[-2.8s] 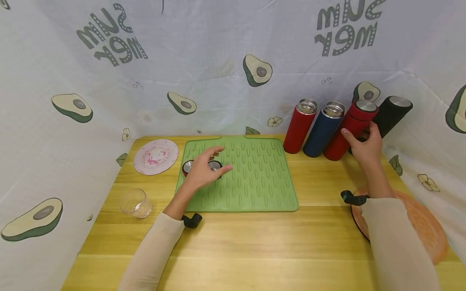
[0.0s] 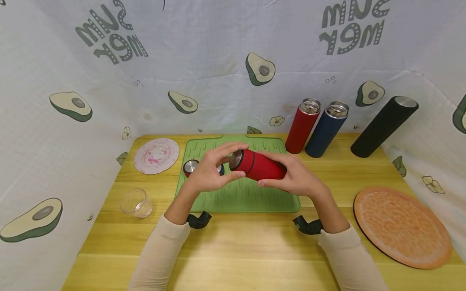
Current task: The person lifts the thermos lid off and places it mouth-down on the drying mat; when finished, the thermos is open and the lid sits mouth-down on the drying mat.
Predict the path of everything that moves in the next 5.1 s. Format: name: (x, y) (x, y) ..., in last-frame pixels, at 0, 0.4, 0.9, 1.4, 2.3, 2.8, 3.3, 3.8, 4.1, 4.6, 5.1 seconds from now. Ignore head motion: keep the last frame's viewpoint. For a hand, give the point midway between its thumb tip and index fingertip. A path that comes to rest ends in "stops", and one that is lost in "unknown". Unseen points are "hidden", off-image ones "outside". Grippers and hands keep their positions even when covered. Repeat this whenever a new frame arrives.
red thermos body: (272, 169) (273, 167) (281, 163) (281, 166) (283, 166) (283, 165) (279, 167) stops
left hand: (255, 162) (255, 157) (251, 149) (254, 159) (252, 156) (252, 151) (251, 160) (250, 156) (248, 153) (248, 163) (248, 161)

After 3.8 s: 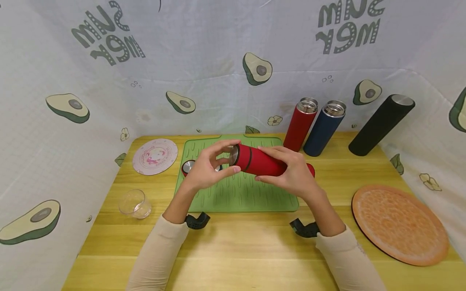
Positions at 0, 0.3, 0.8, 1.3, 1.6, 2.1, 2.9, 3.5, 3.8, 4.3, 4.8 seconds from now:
left hand: (248, 156) (245, 153) (246, 163) (246, 160) (245, 157) (247, 156) (248, 161) (248, 161) (248, 166) (248, 157) (244, 149)

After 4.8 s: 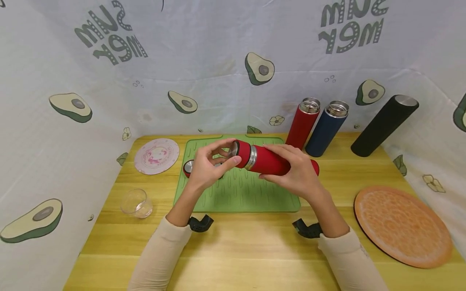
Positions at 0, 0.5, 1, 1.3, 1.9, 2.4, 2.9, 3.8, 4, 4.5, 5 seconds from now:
red thermos body: (282, 163) (290, 151) (328, 143) (352, 134) (356, 131) (353, 128) stops
red thermos lid with steel top: (240, 154) (237, 146) (236, 154) (238, 161) (239, 168) (240, 170) (239, 170) stops
left hand: (246, 149) (243, 145) (247, 153) (249, 159) (251, 166) (253, 169) (252, 169) (254, 169) (256, 169) (258, 167) (262, 167)
right hand: (273, 162) (292, 150) (338, 134) (367, 125) (374, 118) (370, 116) (368, 119) (393, 123) (400, 125) (406, 125) (398, 124)

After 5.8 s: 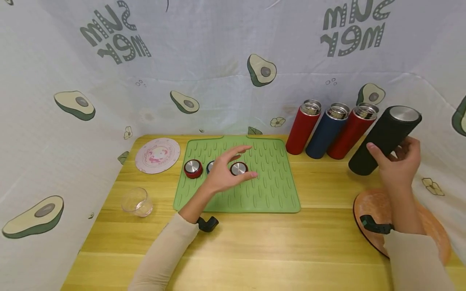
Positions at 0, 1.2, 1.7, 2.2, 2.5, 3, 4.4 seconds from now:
black thermos body: (380, 145) (280, 160) (267, 164) (266, 164) (266, 167) (268, 165) (272, 162)
black thermos lid with steel top: (402, 118) (253, 148) (236, 156) (234, 156) (234, 158) (235, 156) (236, 154)
left hand: (263, 161) (247, 153) stops
right hand: (395, 138) (282, 160) (267, 165) (264, 166) (265, 167) (266, 167) (268, 164)

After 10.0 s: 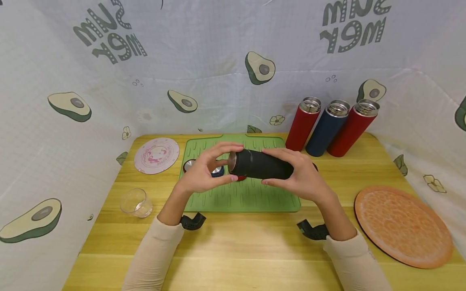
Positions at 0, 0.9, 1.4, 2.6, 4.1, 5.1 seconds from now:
black thermos body: (278, 167) (280, 166) (279, 169) (281, 156) (392, 128) (380, 130)
black thermos lid with steel top: (238, 162) (241, 159) (241, 161) (230, 152) (259, 165) (263, 169)
left hand: (247, 164) (247, 162) (247, 162) (239, 152) (273, 164) (276, 169)
right hand: (271, 169) (273, 166) (272, 167) (287, 157) (410, 121) (398, 121)

